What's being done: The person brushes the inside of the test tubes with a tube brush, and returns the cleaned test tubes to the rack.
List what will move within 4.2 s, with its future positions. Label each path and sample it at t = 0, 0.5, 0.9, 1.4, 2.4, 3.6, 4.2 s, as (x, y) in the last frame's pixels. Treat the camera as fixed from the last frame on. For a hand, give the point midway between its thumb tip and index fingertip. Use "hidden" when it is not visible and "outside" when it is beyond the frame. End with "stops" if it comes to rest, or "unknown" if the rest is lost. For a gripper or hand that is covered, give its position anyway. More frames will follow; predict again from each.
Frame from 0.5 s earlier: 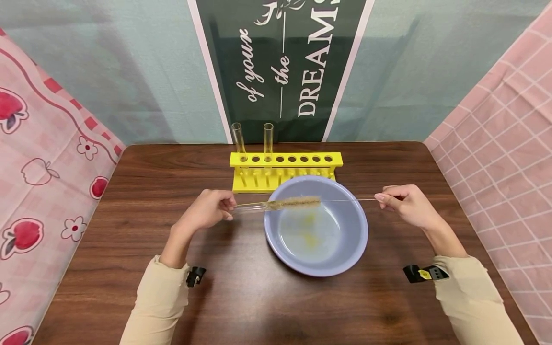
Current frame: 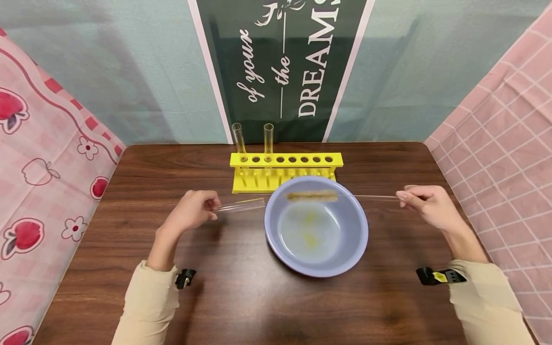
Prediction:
clear glass test tube: (239, 205) (233, 192) (241, 177) (250, 157) (285, 131) (294, 141) (294, 148)
wire-handled tube brush with tan bristles: (332, 196) (339, 202) (335, 205) (330, 210) (329, 219) stops
left hand: (221, 215) (220, 206) (228, 193) (248, 175) (292, 148) (300, 152) (300, 156)
right hand: (409, 202) (416, 209) (411, 212) (403, 219) (399, 225) stops

